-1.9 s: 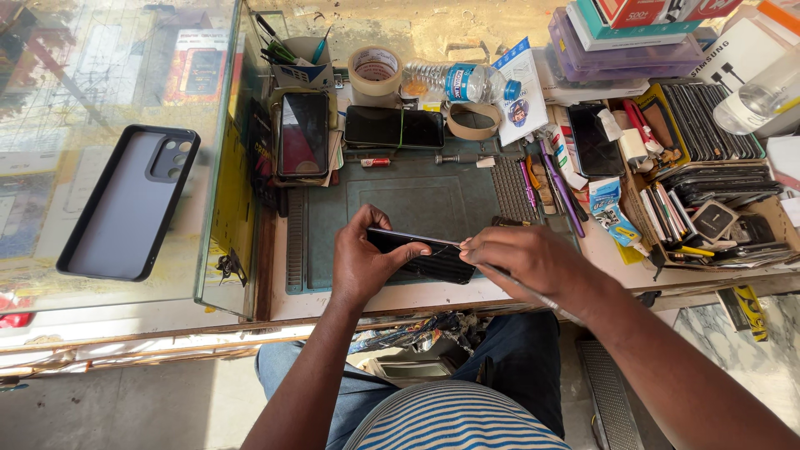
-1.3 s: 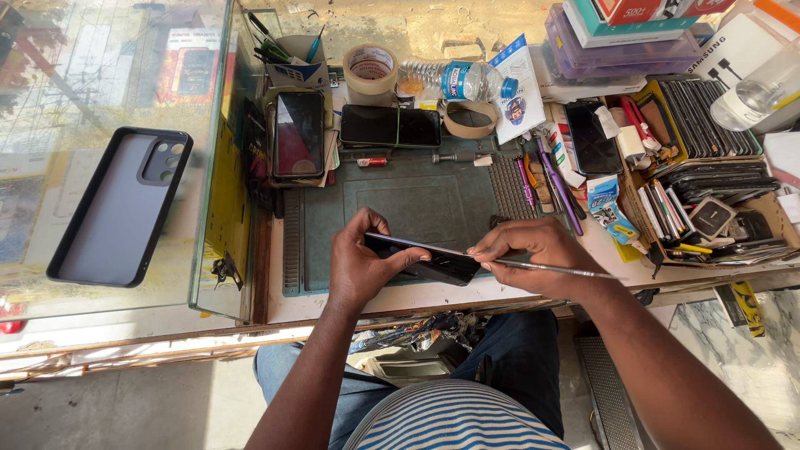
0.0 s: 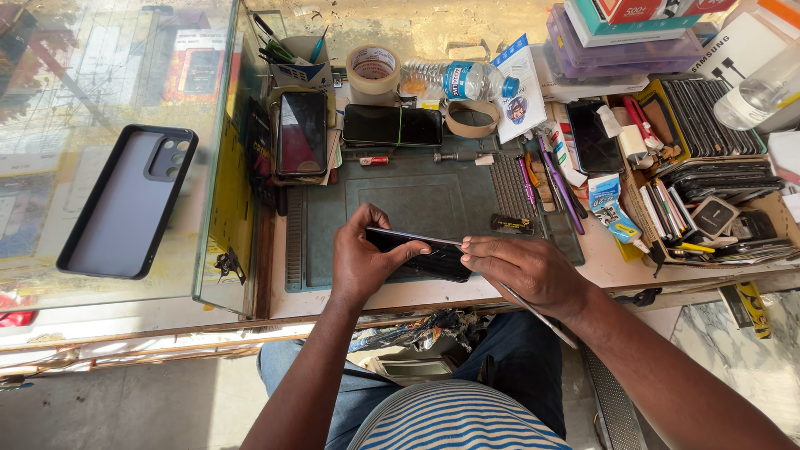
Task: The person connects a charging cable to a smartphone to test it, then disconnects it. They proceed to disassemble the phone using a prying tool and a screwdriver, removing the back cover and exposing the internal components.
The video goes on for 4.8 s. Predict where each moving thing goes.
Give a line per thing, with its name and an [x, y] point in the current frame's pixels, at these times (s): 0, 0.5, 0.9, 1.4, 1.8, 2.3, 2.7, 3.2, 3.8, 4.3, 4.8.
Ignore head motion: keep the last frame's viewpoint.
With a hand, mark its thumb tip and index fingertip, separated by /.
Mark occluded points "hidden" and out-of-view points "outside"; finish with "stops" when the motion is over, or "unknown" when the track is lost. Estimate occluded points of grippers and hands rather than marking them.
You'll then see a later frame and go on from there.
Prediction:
smartphone with cracked black screen: [420, 254] [422, 256] [416, 258] [415, 259] [413, 258] [402, 253] [384, 246] [422, 255] [414, 261] [423, 267] [421, 271]
thin metal prying tool: [525, 302] [530, 232] [506, 298] [500, 303] [489, 294] [471, 301] [446, 296] [476, 265] [470, 283] [468, 252] [456, 277]
left hand: [426, 247]/[387, 234] [426, 250]/[387, 235] [427, 250]/[386, 238] [425, 253]/[387, 237] [424, 252]/[388, 238] [416, 254]/[390, 238] [410, 251]/[390, 233] [421, 245]/[405, 234] [426, 255]/[403, 242] [429, 265]/[408, 246] [423, 266]/[406, 247]
right hand: [478, 270]/[466, 261] [468, 253]/[466, 247] [461, 269]/[450, 258] [452, 268]/[442, 262] [438, 266]/[434, 260] [426, 265]/[415, 260] [405, 260]/[397, 251] [426, 247]/[422, 234] [422, 256]/[420, 244] [413, 246]/[414, 235] [408, 264]/[400, 241]

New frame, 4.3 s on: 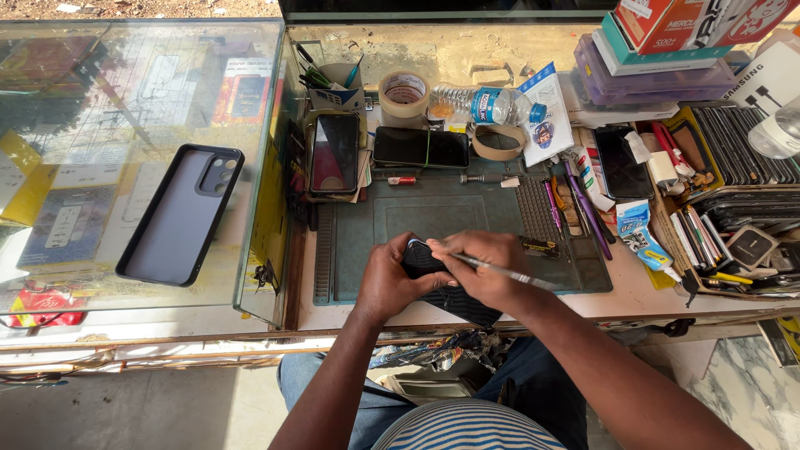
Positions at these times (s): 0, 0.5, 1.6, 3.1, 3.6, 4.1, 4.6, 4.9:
smartphone with cracked black screen: [448, 280] [446, 284] [461, 286] [444, 252] [457, 243] [464, 246] [477, 252] [482, 252]
thin metal prying tool: [492, 267] [480, 291] [504, 230] [563, 303] [564, 313] [559, 325] [599, 277] [563, 334]
left hand: [453, 278]/[433, 259] [447, 280]/[430, 260] [455, 283]/[435, 265] [474, 270]/[432, 203] [479, 261]/[448, 202] [483, 267]/[461, 207] [489, 273]/[475, 217] [494, 272]/[482, 215]
right hand: [438, 259]/[440, 249] [433, 277]/[427, 254] [450, 246]/[446, 238] [500, 275]/[499, 255] [501, 280]/[505, 266] [501, 271]/[502, 259] [520, 265]/[515, 251] [512, 272]/[515, 261]

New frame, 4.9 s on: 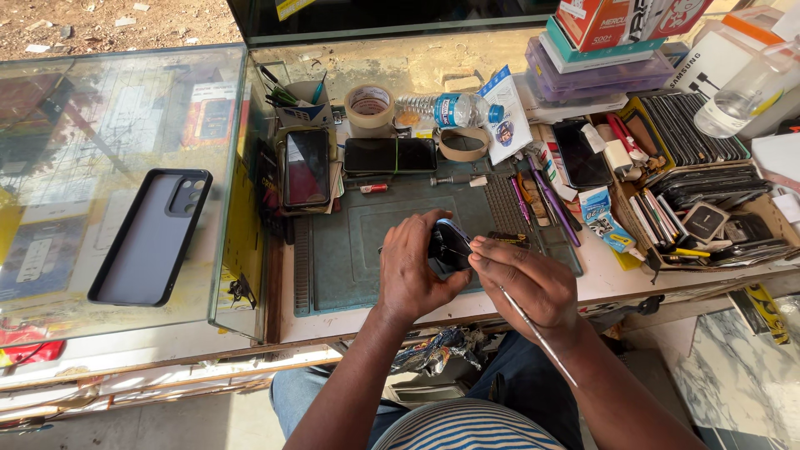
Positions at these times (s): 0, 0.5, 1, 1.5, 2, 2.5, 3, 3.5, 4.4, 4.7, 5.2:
smartphone with cracked black screen: [449, 250] [455, 255] [466, 264] [472, 257] [482, 267] [486, 264] [462, 257] [444, 264] [433, 258] [428, 259] [437, 261]
thin metal prying tool: [528, 320] [534, 318] [537, 335] [546, 307] [582, 297] [563, 314] [576, 275] [513, 285] [523, 258] [500, 302] [521, 265]
left hand: [463, 269]/[446, 215] [468, 277]/[459, 229] [477, 288]/[475, 235] [479, 279]/[483, 228] [486, 292]/[494, 235] [487, 290]/[501, 234] [457, 286]/[450, 224] [422, 282]/[443, 232] [423, 282]/[399, 208] [422, 284]/[400, 217] [423, 281]/[397, 221]
right hand: [477, 266]/[477, 255] [485, 266]/[486, 257] [495, 273]/[492, 268] [505, 255]/[504, 247] [521, 268]/[531, 253] [517, 266]/[524, 261] [517, 253]/[519, 248] [472, 264]/[478, 259] [466, 254]/[471, 253] [459, 261]/[461, 257] [488, 242]/[467, 235]

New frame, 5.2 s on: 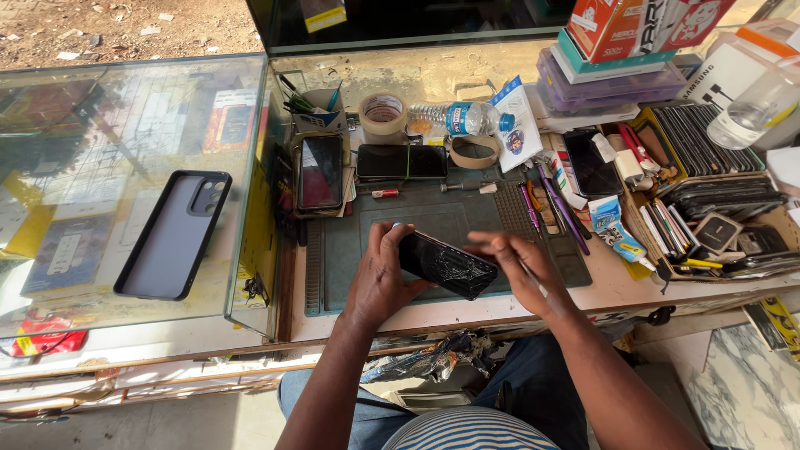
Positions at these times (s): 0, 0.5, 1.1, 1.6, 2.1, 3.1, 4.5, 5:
smartphone with cracked black screen: [445, 265] [436, 244] [435, 262] [437, 262] [429, 261] [428, 270] stops
pink-purple phone back cover with blue inside: hidden [439, 234] [436, 255] [438, 255] [426, 237] [430, 253] [437, 248] [436, 247]
thin metal prying tool: [529, 271] [500, 282] [485, 286] [489, 285] [505, 262] [493, 279] [489, 284] [490, 285]
left hand: [431, 285]/[407, 225] [424, 263]/[380, 198] [421, 279]/[396, 213] [422, 283]/[402, 214] [385, 278]/[363, 199] [392, 270]/[388, 218] [404, 270]/[396, 273] [402, 269]/[394, 270]
right hand: [496, 247]/[476, 240] [466, 263]/[460, 242] [457, 290]/[452, 262] [457, 287]/[454, 260] [465, 244]/[460, 238] [456, 280]/[454, 255] stops

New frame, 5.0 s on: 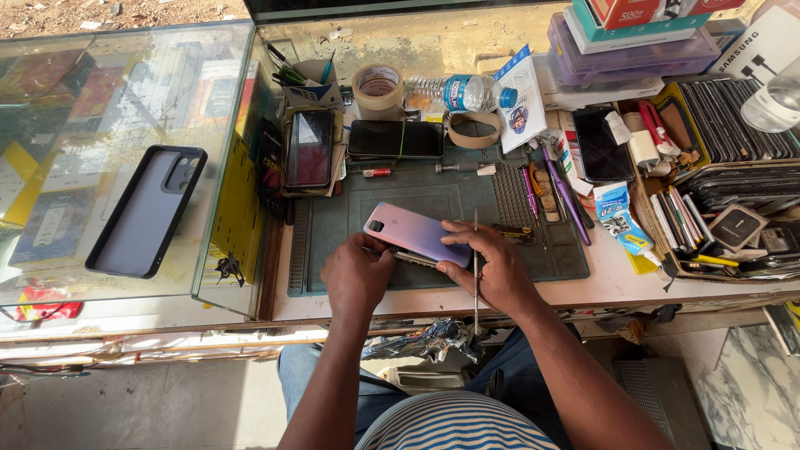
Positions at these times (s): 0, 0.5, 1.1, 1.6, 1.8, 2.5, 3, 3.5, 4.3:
smartphone with cracked black screen: [416, 256] [416, 244] [416, 244] [421, 246] [430, 249] stops
pink-purple phone back cover with blue inside: [418, 234] [429, 202] [419, 194] [445, 199] [444, 199] stops
thin metal prying tool: [476, 275] [492, 238] [480, 192] [498, 192] [492, 203] [374, 182] [296, 227] [519, 147] hidden
small red and white tube: [376, 172] [376, 172] [376, 172] [376, 172] [376, 172] [364, 176] [289, 240] stops
left hand: [389, 253]/[380, 254] [372, 260]/[360, 256] [379, 266]/[367, 267] [397, 274]/[366, 232] [396, 273]/[368, 240] [385, 268]/[364, 248] [382, 267]/[365, 252] [388, 267]/[370, 243] [397, 268]/[375, 233]
right hand: [439, 268]/[445, 241] [462, 206]/[463, 212] [443, 174]/[443, 178] [465, 185]/[467, 175] [459, 224]/[458, 177] [365, 179]/[371, 171] [290, 225]/[306, 222] [486, 128]/[487, 157] [525, 203]/[529, 194]

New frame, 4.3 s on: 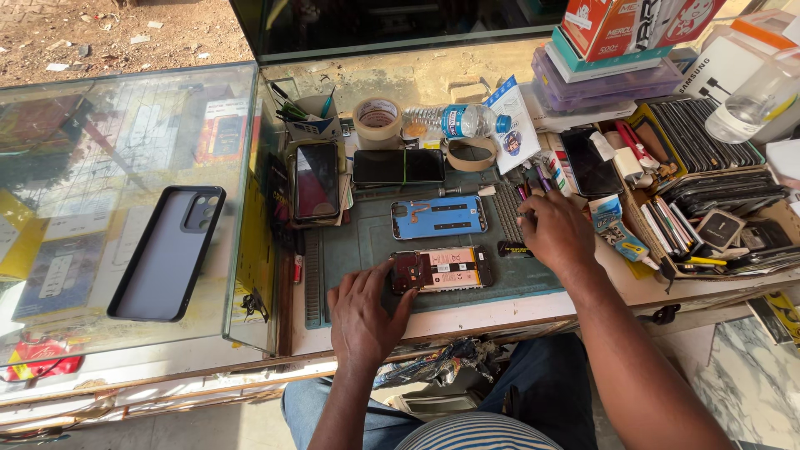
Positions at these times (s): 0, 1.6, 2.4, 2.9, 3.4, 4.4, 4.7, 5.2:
silver precision screwdriver: [462, 190] [526, 235] [537, 237] [535, 237] [538, 242] [531, 242] [530, 242] [555, 240]
left hand: [411, 294]/[387, 261] outside [385, 287]/[384, 275] [387, 288]/[386, 275] [403, 297]/[390, 270] [423, 313]/[409, 256] [427, 308]/[419, 253] [433, 307]/[415, 247]
right hand: [523, 222]/[526, 213] [505, 241]/[543, 210] [517, 243]/[572, 204] [515, 242]/[570, 206] [515, 250]/[570, 211] [510, 250]/[560, 207] [511, 248]/[559, 207] [539, 245]/[579, 205]

